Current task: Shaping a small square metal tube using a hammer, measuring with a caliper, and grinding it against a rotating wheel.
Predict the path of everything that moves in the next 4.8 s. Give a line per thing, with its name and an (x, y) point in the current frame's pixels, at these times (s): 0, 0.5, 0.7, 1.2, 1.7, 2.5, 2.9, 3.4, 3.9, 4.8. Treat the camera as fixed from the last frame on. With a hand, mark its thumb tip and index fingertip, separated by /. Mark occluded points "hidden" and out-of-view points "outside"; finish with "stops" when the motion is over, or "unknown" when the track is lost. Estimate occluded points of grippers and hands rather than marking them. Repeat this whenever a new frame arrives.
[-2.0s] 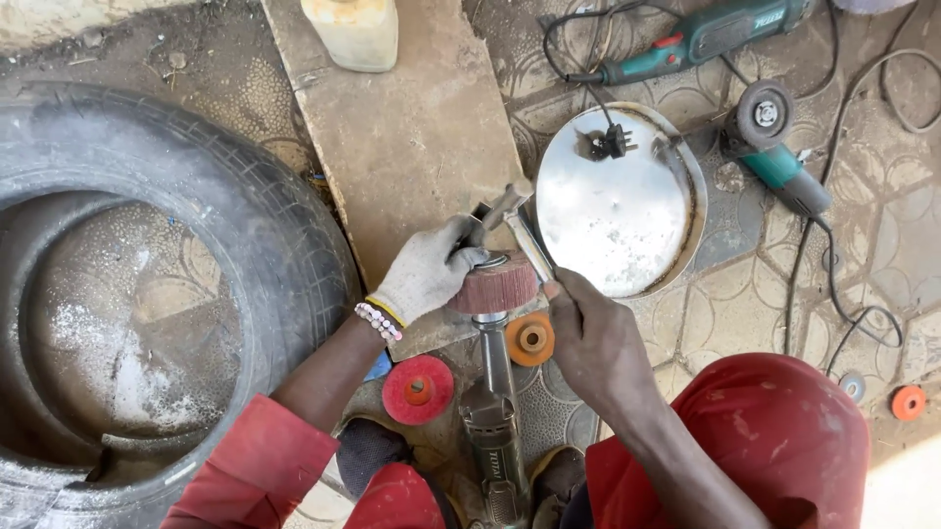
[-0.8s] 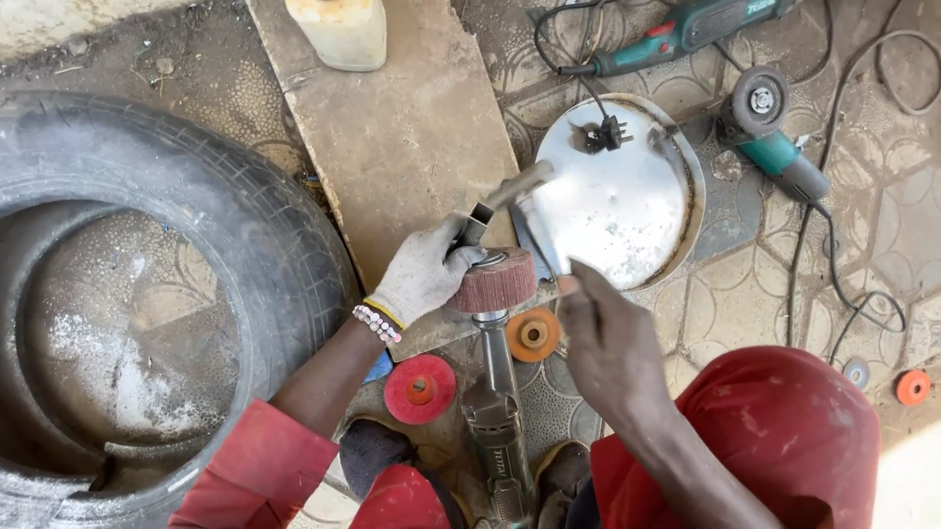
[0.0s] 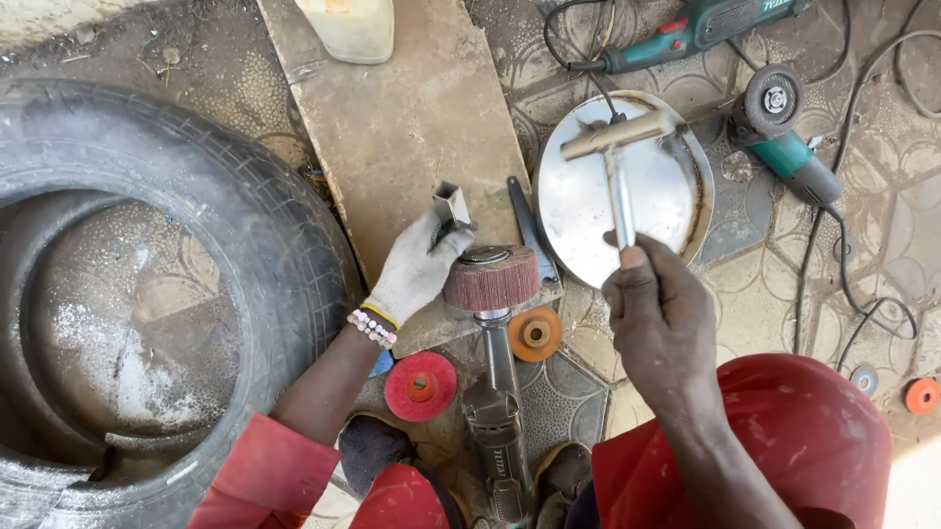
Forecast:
T-shaped steel hammer: (622, 206) (569, 225) (554, 230) (556, 224) (532, 237) (556, 217) (536, 232) (533, 232) (572, 220) (590, 207)
small square metal tube: (451, 207) (462, 219) (467, 219) (470, 221) (470, 219) (475, 223) (474, 224) (474, 227) (473, 227) (434, 216)
left hand: (472, 227)/(464, 222) (481, 239)/(472, 230) (479, 243)/(469, 234) (479, 249)/(469, 236) (482, 246)/(471, 231) (482, 250)/(472, 234) (483, 248)/(473, 234) (482, 252)/(472, 236) (480, 254)/(470, 239) (465, 240)/(457, 223)
right hand: (642, 254)/(611, 236) (598, 271)/(573, 251) (585, 273)/(567, 254) (571, 287)/(556, 261) (564, 282)/(552, 260) (566, 270)/(558, 238) (566, 282)/(560, 251) (567, 282)/(552, 257) (573, 285)/(561, 258) (604, 260)/(580, 234)

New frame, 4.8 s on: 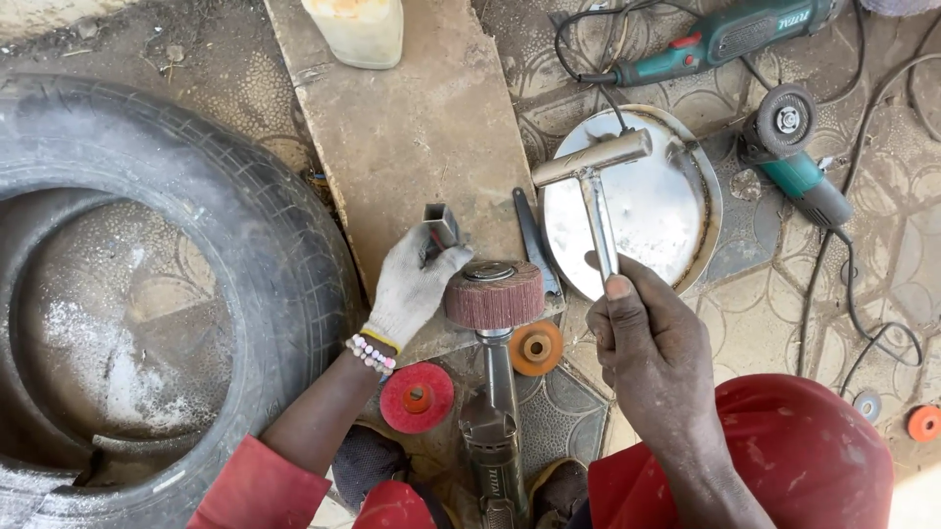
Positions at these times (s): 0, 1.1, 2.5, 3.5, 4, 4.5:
T-shaped steel hammer: (600, 228) (555, 227) (550, 252) (576, 239) (542, 263) (582, 227)
small square metal tube: (440, 226) (470, 233) (483, 239) (484, 238) (478, 247) (462, 241)
left hand: (470, 252)/(462, 234) (486, 258)/(472, 255) (487, 261)/(482, 241) (484, 260)/(480, 238) (485, 262)/(476, 245) (476, 261)/(468, 255)
right hand: (613, 284)/(588, 254) (596, 267)/(581, 247) (598, 283)/(582, 258) (603, 302)/(582, 272) (585, 313)/(564, 285) (617, 281)/(589, 264)

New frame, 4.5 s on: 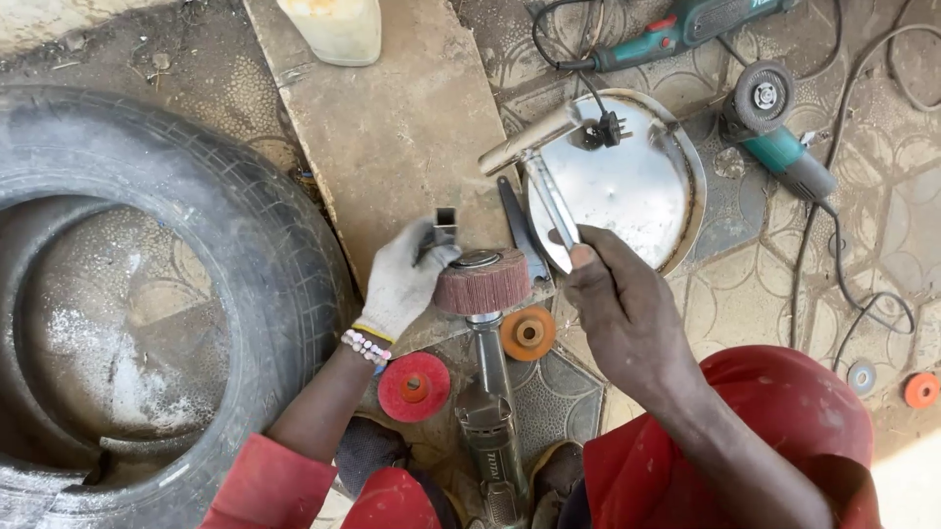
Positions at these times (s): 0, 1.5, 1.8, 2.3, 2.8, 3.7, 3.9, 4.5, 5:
T-shaped steel hammer: (554, 204) (565, 210) (562, 210) (554, 214) (540, 229) (518, 231) (544, 202) (522, 221) (535, 212)
small square metal tube: (444, 228) (427, 198) (437, 209) (447, 211) (463, 219) stops
left hand: (459, 247)/(451, 242) (458, 218)/(445, 230) (466, 206)/(457, 218) (469, 220)/(462, 218) (475, 243)/(468, 218) (468, 239)/(458, 222) (468, 241)/(458, 224) (472, 244)/(461, 227) (473, 247)/(462, 231)
right hand: (590, 254)/(565, 241) (562, 254)/(564, 276) (560, 256)/(563, 276) (553, 261)/(555, 278) (553, 272)/(549, 282) (561, 258)/(547, 239) (568, 255)/(555, 232) (562, 255)/(550, 233) (563, 262)/(551, 240)

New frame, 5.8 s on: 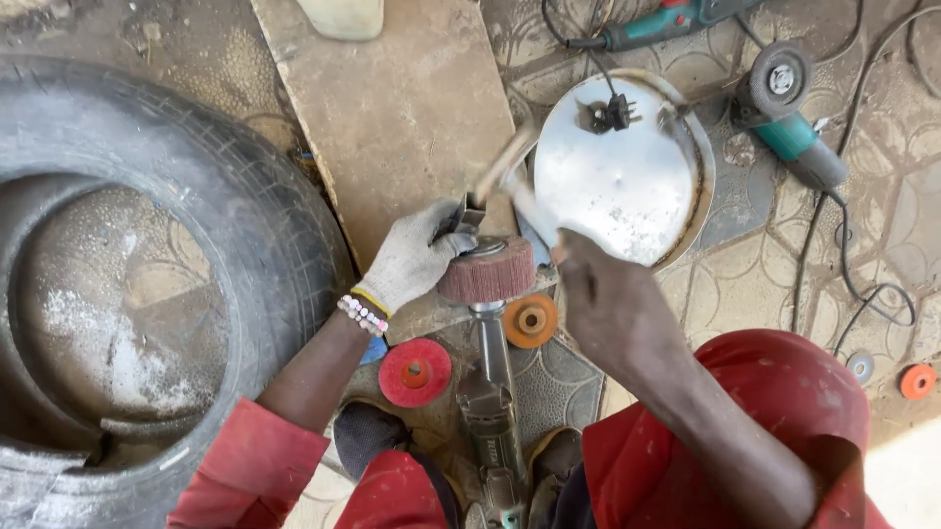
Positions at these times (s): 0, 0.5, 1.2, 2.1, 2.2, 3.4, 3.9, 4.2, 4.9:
T-shaped steel hammer: (537, 217) (579, 190) (552, 217) (540, 223) (540, 224) (534, 223) (573, 208) (567, 207) (540, 229)
left hand: (475, 240)/(467, 228) (472, 232)/(466, 217) (469, 231)/(476, 215) stops
right hand: (567, 257)/(558, 237) (603, 249)/(582, 222) (580, 261)/(572, 249) (569, 258)/(564, 247) (572, 255)/(563, 245) (571, 260)/(558, 243) (588, 264)/(579, 235) (586, 269)/(577, 235) (576, 280)/(564, 245)

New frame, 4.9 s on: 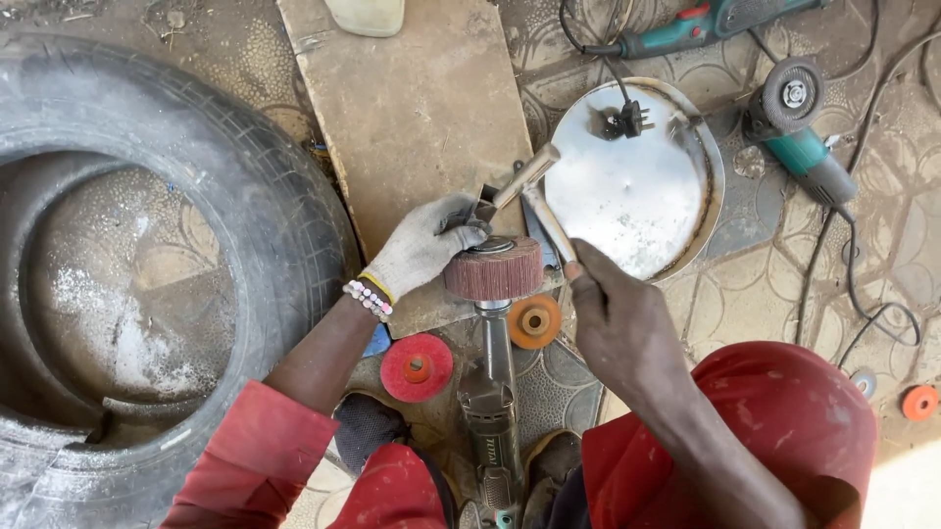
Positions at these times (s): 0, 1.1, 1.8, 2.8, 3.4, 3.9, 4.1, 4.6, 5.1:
T-shaped steel hammer: (551, 228) (590, 197) (589, 204) (515, 234) (529, 258) (504, 248) (499, 248) (534, 226) (523, 233)
small square metal tube: (485, 206) (477, 196) (484, 217) (430, 226) (373, 291) (394, 333) (390, 322) (417, 250) (410, 200)
straight grinder with maroon flap wheel: (493, 364) (493, 364) (493, 364) (463, 380) (476, 399) (477, 402) (475, 400) (476, 370) (473, 367)
left hand: (493, 232)/(490, 215) (487, 223)/(483, 208) (493, 247)/(472, 241) (446, 259)/(436, 258) (423, 321)/(364, 340) (429, 352)/(402, 366) (426, 344)/(392, 360) (438, 267)/(427, 278) (428, 212)/(429, 216)
right hand: (586, 279)/(575, 245) (625, 253)/(609, 219) (586, 245)/(572, 244) (493, 256)/(507, 267) (528, 305)/(534, 303) (518, 287)/(514, 286) (512, 285)/(511, 287) (530, 247)/(532, 257) (519, 250)/(532, 264)

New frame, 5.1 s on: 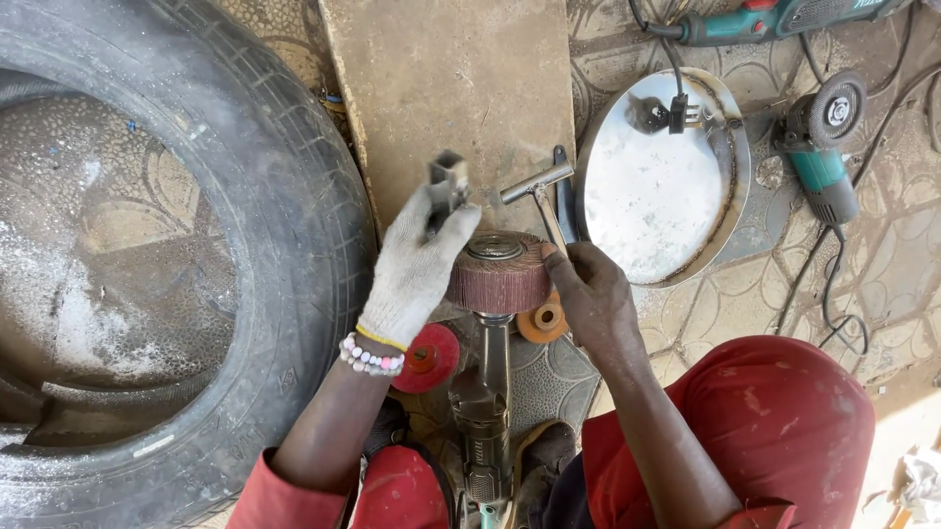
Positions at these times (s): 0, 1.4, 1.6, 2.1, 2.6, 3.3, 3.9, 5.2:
T-shaped steel hammer: (553, 228) (564, 217) (599, 202) (569, 234) (598, 222) (583, 226) (627, 226) (554, 261)
small square metal tube: (447, 184) (480, 210) (480, 214) (477, 217) (475, 210) (473, 202) (480, 209) (467, 216)
left hand: (471, 204)/(462, 202) (489, 245)/(478, 223) (491, 246)/(482, 223) (485, 243)/(480, 214) (483, 242)/(471, 217) (480, 235)/(471, 204) (479, 241)/(476, 206) (467, 238)/(465, 208)
right hand: (550, 247)/(555, 260) (617, 255)/(591, 223) (634, 256)/(612, 235) (608, 287)/(589, 257) (618, 281)/(596, 245) (627, 272)/(604, 241) (645, 301)/(607, 269) (592, 321)/(569, 282)

